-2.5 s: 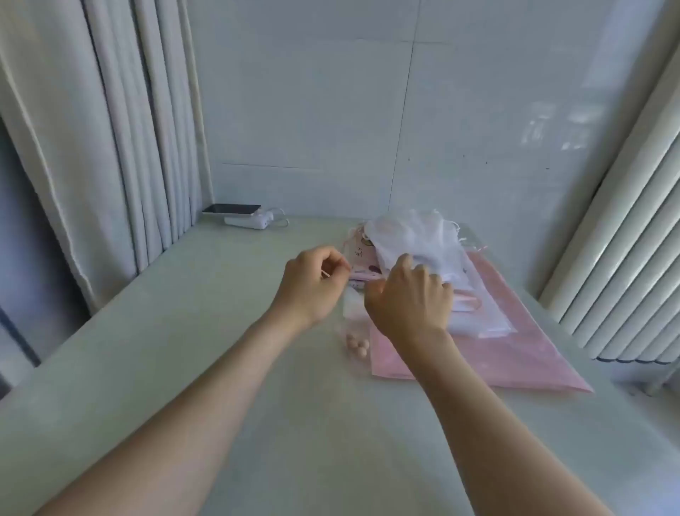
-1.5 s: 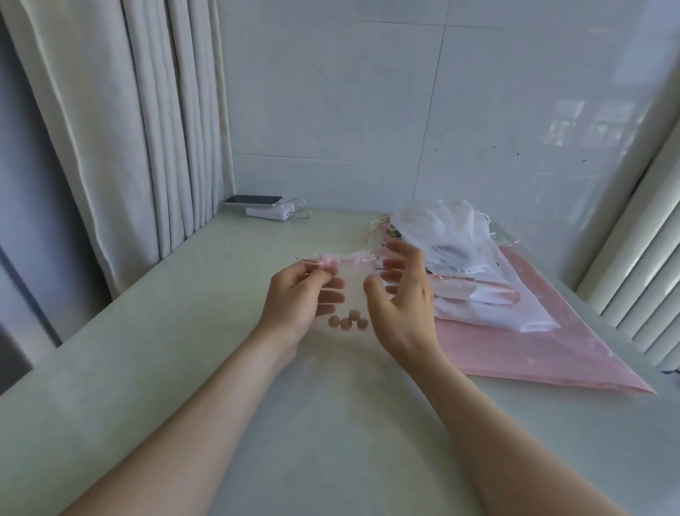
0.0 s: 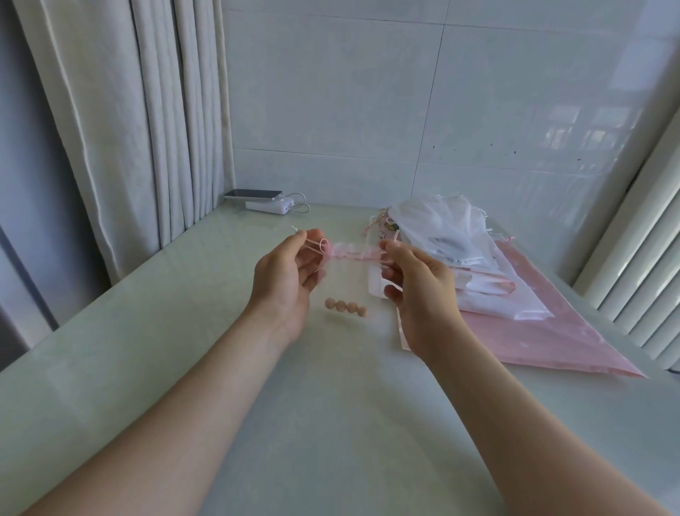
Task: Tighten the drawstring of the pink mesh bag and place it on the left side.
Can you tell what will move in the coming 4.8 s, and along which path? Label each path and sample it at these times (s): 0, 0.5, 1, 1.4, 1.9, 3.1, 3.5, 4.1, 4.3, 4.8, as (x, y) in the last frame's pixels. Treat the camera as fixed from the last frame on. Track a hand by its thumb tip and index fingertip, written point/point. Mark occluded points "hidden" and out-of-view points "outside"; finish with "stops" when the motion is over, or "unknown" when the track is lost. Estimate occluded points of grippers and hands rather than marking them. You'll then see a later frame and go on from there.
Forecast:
small pink mesh bag with beads: (348, 285) (342, 280) (341, 289) (346, 294) (341, 290) (350, 324) (353, 333) (349, 310) (345, 311) (343, 329)
left hand: (305, 235)/(323, 236) (293, 234)/(308, 235) (318, 249)/(315, 259) (326, 264)/(325, 271) (315, 252)/(323, 256) (339, 269)/(357, 250) (357, 285)/(373, 237) (344, 261)/(356, 270) (341, 260)/(350, 267) (360, 300)/(368, 316)
right hand: (387, 250)/(379, 249) (411, 249)/(405, 251) (376, 273)/(370, 271) (397, 284)/(391, 287) (376, 289)/(363, 287) (367, 269)/(356, 268) (355, 275)/(352, 287) (372, 280)/(364, 283) (383, 278)/(370, 270) (380, 266)/(363, 257)

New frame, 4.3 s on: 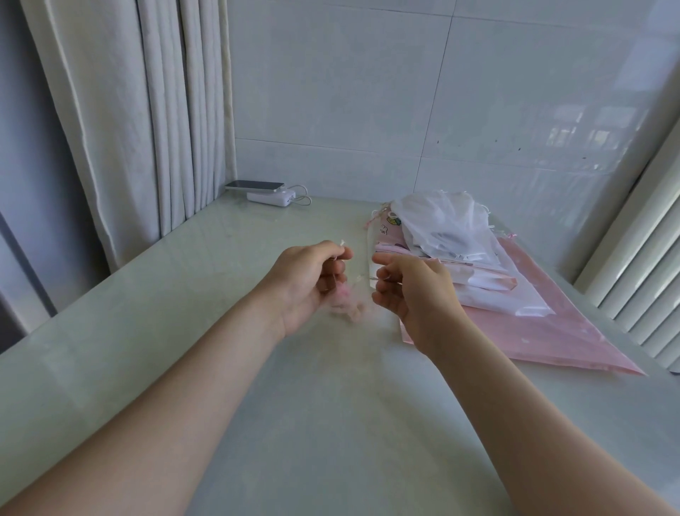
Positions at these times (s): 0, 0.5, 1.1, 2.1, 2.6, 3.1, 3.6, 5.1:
small pink mesh bag with beads: (346, 303) (344, 321) (341, 318) (328, 297) (358, 283) (363, 284) (362, 287) (354, 294)
left hand: (343, 251)/(352, 259) (362, 292)/(369, 309) (358, 285)/(359, 300) (344, 276)/(324, 252) (334, 270)/(359, 260) (363, 252)/(362, 258) (347, 223)/(355, 280) (345, 245)/(341, 265)
right hand: (385, 270)/(372, 262) (382, 258)/(365, 249) (375, 281)/(358, 250) (363, 269)/(353, 274) (362, 263)/(360, 272) (367, 254)/(358, 265) (366, 256)/(357, 268) (373, 258)/(370, 269)

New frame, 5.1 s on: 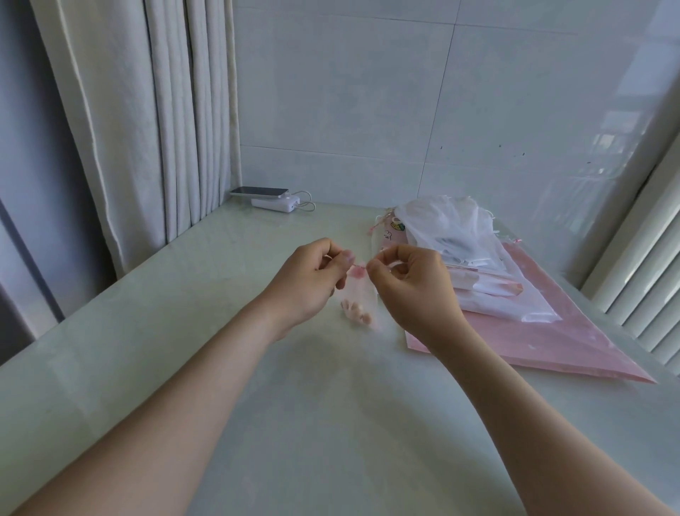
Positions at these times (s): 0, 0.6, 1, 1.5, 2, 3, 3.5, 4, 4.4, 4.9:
small pink mesh bag with beads: (358, 300) (365, 314) (351, 312) (349, 314) (342, 318) (343, 321) (334, 322) (332, 334) (335, 327) (333, 319)
left hand: (350, 251)/(345, 271) (337, 261)/(329, 269) (348, 254)/(354, 271) (354, 245)/(349, 268) (349, 253)/(359, 275) (366, 260)/(363, 273) (358, 269)/(355, 283) (359, 296)/(357, 306) (365, 285)/(361, 295) (353, 276)/(355, 286)
right hand: (377, 264)/(374, 275) (374, 270)/(368, 286) (376, 274)/(364, 270) (371, 270)/(365, 264) (365, 257)/(360, 273) (378, 267)/(376, 281) (388, 276)/(377, 268) (378, 260)/(380, 253) (389, 248)/(389, 244) (355, 278)/(362, 265)

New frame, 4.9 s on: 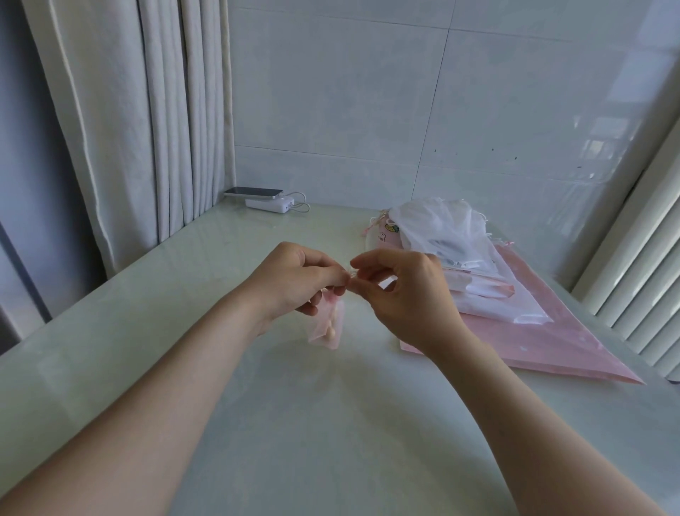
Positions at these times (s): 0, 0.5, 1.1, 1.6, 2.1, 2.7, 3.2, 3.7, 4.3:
small pink mesh bag with beads: (326, 320) (329, 319) (337, 320) (341, 318) (344, 312) (353, 312) (352, 310) (350, 313) (343, 325)
left hand: (346, 277)/(348, 287) (348, 270)/(349, 283) (355, 281)/(358, 280) (359, 277)/(339, 260) (353, 271)/(349, 263) (355, 268)/(360, 263) (357, 268)/(359, 265) (356, 266)/(354, 275) (348, 284)/(332, 302)
right hand: (348, 279)/(355, 266) (355, 279)/(358, 276) (363, 274)/(354, 270) (374, 279)/(359, 280) (369, 277)/(366, 285) (367, 272)/(362, 278) (368, 271)/(362, 277) (361, 279)/(361, 290) (357, 293)/(350, 305)

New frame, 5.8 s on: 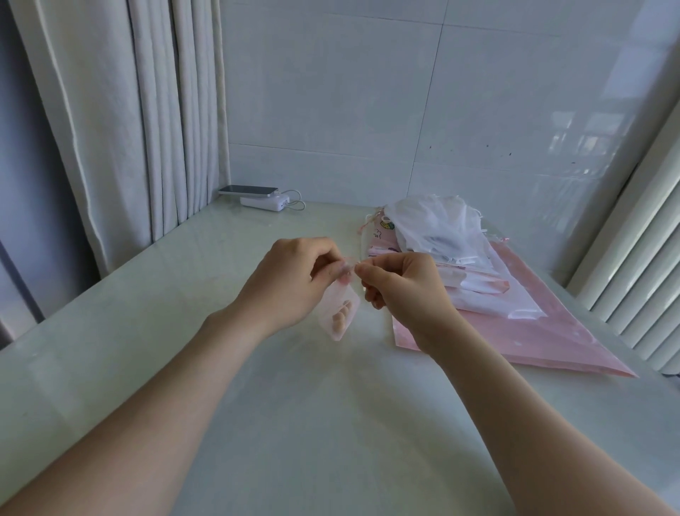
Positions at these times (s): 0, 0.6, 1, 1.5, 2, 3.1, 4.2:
small pink mesh bag with beads: (340, 307) (348, 298) (350, 303) (351, 298) (350, 300) (304, 265) (231, 250)
left hand: (348, 261)/(344, 276) (312, 256)/(310, 265) (347, 264)/(347, 263) (331, 248)/(325, 258) (326, 248)/(322, 259) (289, 232)/(292, 258) (207, 260)/(217, 249)
right hand: (362, 269)/(358, 282) (372, 267)/(365, 276) (372, 267)/(363, 273) (367, 265)/(365, 273) (373, 265)/(372, 272) (315, 260)/(324, 236) (277, 246)/(260, 240)

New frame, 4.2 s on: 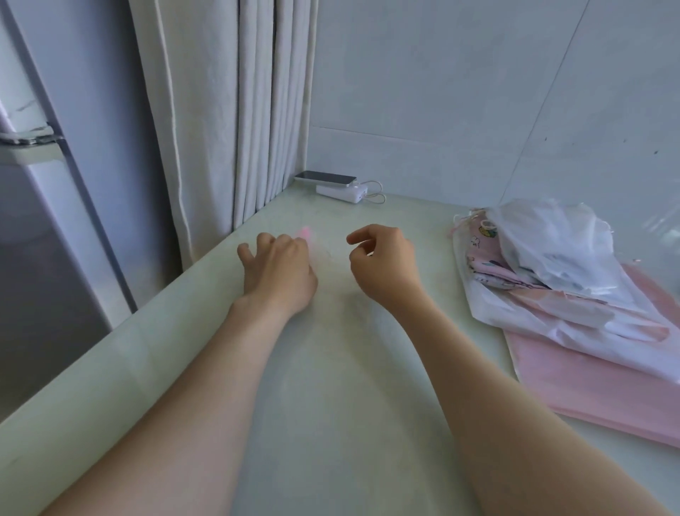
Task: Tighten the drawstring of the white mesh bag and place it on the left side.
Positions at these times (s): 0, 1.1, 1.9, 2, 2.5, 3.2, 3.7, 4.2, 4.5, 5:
small pink mesh bag with beads: (313, 247) (289, 248) stops
small white mesh drawstring bag: (547, 234) (531, 231) (422, 272) (427, 271) (433, 258) (430, 257) (424, 252) stops
left hand: (293, 259)/(302, 246) (458, 287)/(474, 280) (385, 284)/(400, 237) (377, 279)/(400, 251) (399, 268)/(398, 268) (376, 253)/(372, 291) (355, 243)/(367, 252) (368, 233)/(363, 246) (400, 268)/(392, 244) (394, 256)/(384, 272)
right hand: (370, 252)/(351, 242) (566, 280)/(558, 252) (512, 268)/(502, 248) (502, 263)/(514, 241) (455, 272)/(479, 236) (491, 267)/(485, 272) (504, 264)/(492, 236) (513, 279)/(498, 256) (488, 267)/(493, 267) (528, 309)/(503, 299)

